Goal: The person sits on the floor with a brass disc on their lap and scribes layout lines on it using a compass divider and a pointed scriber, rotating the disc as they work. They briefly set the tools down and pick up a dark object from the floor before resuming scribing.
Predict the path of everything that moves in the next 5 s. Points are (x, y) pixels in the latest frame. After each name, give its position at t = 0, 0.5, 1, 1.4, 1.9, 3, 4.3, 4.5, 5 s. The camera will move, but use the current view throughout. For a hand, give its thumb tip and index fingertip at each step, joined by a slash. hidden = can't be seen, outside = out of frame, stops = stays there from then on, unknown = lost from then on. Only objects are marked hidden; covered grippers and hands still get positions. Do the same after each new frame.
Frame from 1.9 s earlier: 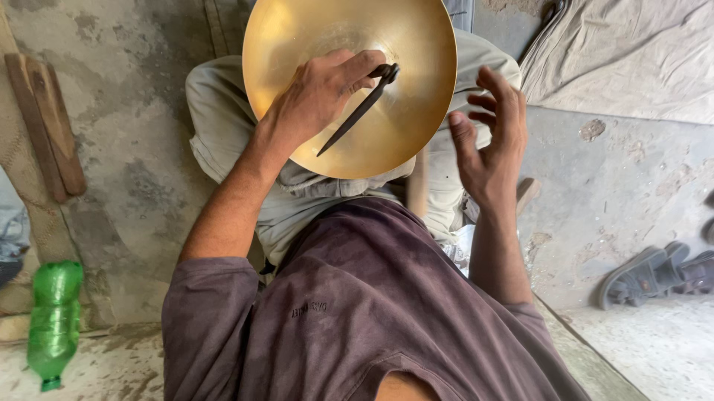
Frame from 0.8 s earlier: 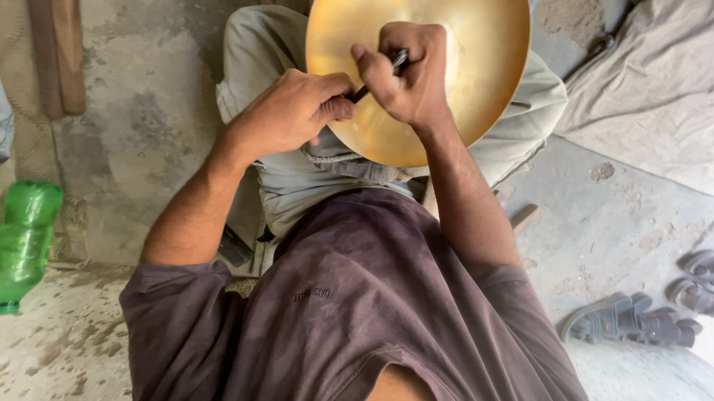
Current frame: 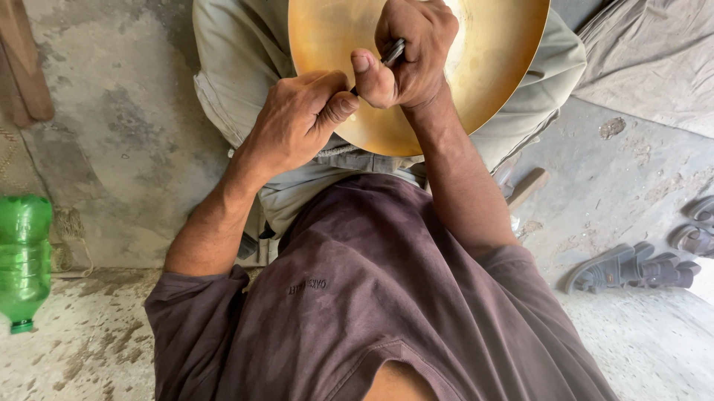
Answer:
round brass dish: (419, 28) (419, 28) (419, 28) (411, 46) (418, 19) stops
dark steel compass divider: (379, 65) (378, 59) (431, 28) (435, 64) hidden hidden outside outside outside
left hand: (356, 101)/(336, 105) (355, 104)/(334, 103) (276, 17)/outside (304, 50)/(278, 5) (314, 56)/(292, 14) (325, 88)/(303, 54) (294, 9)/outside (314, 81)/(295, 44) outside
right hand: (356, 51)/(400, 51) (353, 48)/(388, 45) (409, 13)/(412, 17) (465, 33)/(470, 27) unknown

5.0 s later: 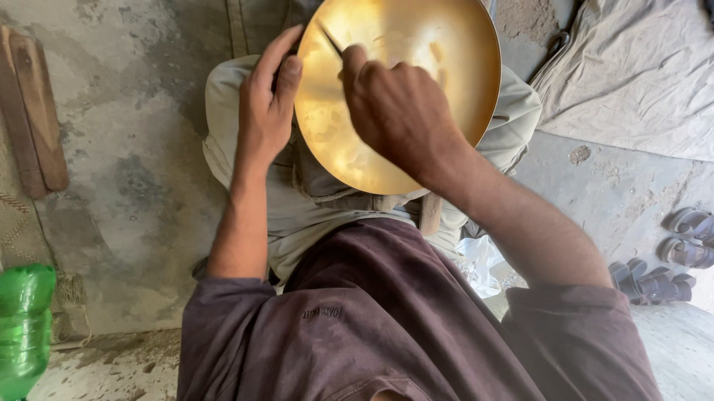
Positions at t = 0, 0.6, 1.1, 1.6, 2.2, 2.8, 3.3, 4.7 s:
dark steel compass divider: (340, 53) (325, 69) (376, 13) (366, 33) (329, 66) (354, 30) (390, 15) (354, 80)
left hand: (295, 64)/(294, 33) (299, 105)/(293, 78) (319, 139)/(300, 111) (292, 58)/(301, 36) (295, 69)/(301, 49) (315, 140)/(303, 114) (293, 125)/(291, 99) (332, 131)/(326, 106)
right hand: (352, 70)/(372, 83) (345, 94)/(361, 104) (370, 33)/(389, 42) (370, 55)/(390, 72) (349, 87)/(369, 100) (358, 55)/(378, 69) (384, 26)/(400, 36) (323, 82)/(368, 84)

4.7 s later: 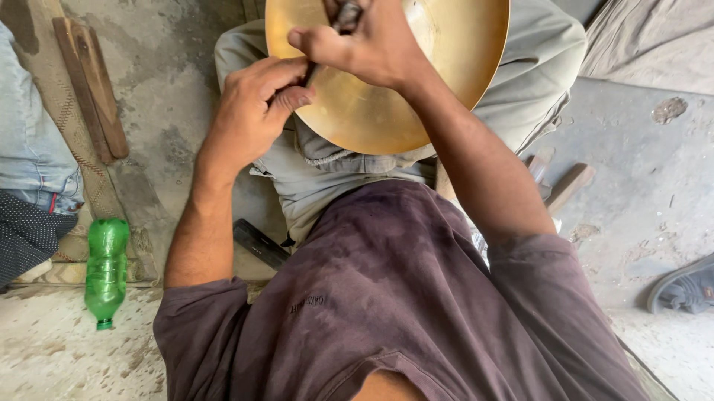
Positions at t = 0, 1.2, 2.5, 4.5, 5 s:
dark steel compass divider: (335, 31) (301, 58) (308, 31) (388, 29) (391, 34)
left hand: (315, 89)/(308, 63) (292, 77)/(297, 69) (292, 81)/(296, 68) (375, 57)/(378, 26) (374, 63)/(377, 27)
right hand: (302, 36)/(353, 35) (301, 23)/(306, 36) (306, 30)/(330, 27) unknown

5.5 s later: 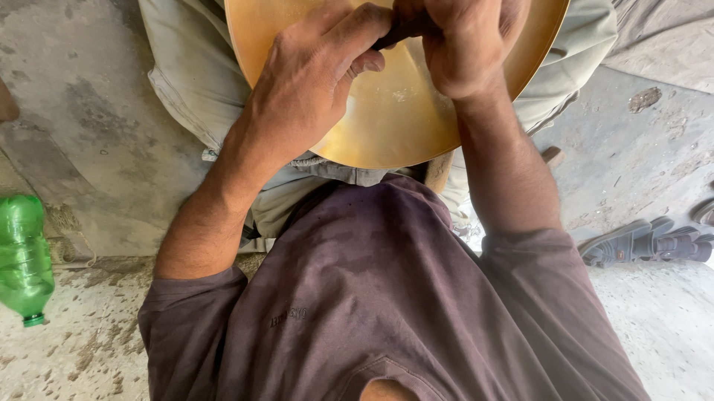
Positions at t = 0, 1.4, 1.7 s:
dark steel compass divider: (404, 30) (315, 57) (310, 56)
left hand: (380, 56)/(382, 33) (319, 114)/(310, 102) (315, 113)/(309, 102)

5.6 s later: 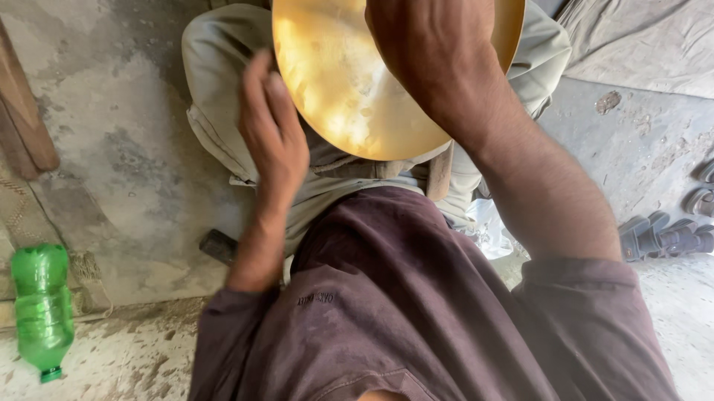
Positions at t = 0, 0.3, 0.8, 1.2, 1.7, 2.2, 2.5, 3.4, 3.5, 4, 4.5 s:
round brass dish: (397, 28) (403, 26) (395, 29) (396, 30) (404, 29) (398, 24) (400, 29) (396, 38) (393, 35) (394, 36) (415, 38)
dark steel compass divider: hidden hidden hidden (308, 0) outside outside outside outside outside outside outside
left hand: (275, 81)/(275, 53) (284, 67)/(272, 34) (292, 107)/(278, 75) outside (307, 112)/(294, 85) (255, 30)/(265, 5) (304, 104)/(285, 71) (306, 95)/(286, 63) (282, 49)/(270, 8) (308, 77)/(294, 43) (358, 128)/(328, 91)

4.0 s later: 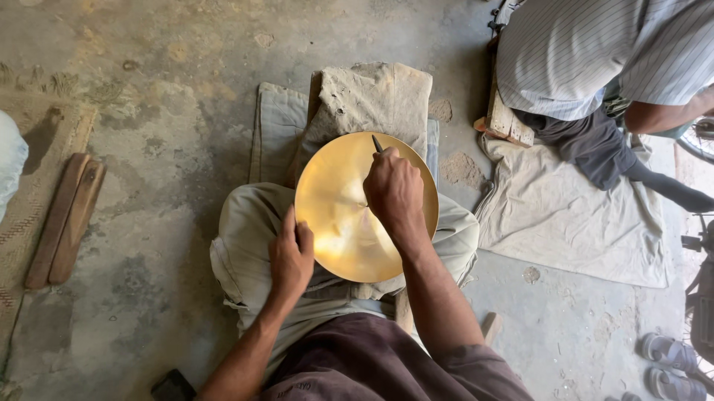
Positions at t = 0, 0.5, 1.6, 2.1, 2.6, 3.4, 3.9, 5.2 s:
round brass dish: (366, 207) (380, 212) (375, 210) (367, 206) (371, 209) (373, 205) (372, 194) (365, 202)
dark steel compass divider: (378, 147) (369, 148) (360, 153) (331, 170) (340, 158) (352, 150) (320, 192) (298, 208)
left hand: (308, 223)/(302, 204) (338, 265)/(317, 239) (312, 241)/(300, 220) (299, 167)/(305, 154) (302, 233)/(294, 212) (309, 246)/(315, 239) (314, 162)/(315, 144) (298, 218)/(301, 210)
right hand: (377, 156)/(386, 172) (367, 167)/(372, 178) (357, 166)/(371, 179) (335, 182)/(351, 194) (338, 176)/(354, 189) (348, 165)/(359, 181) (327, 201)/(348, 196) (293, 185)/(293, 196)

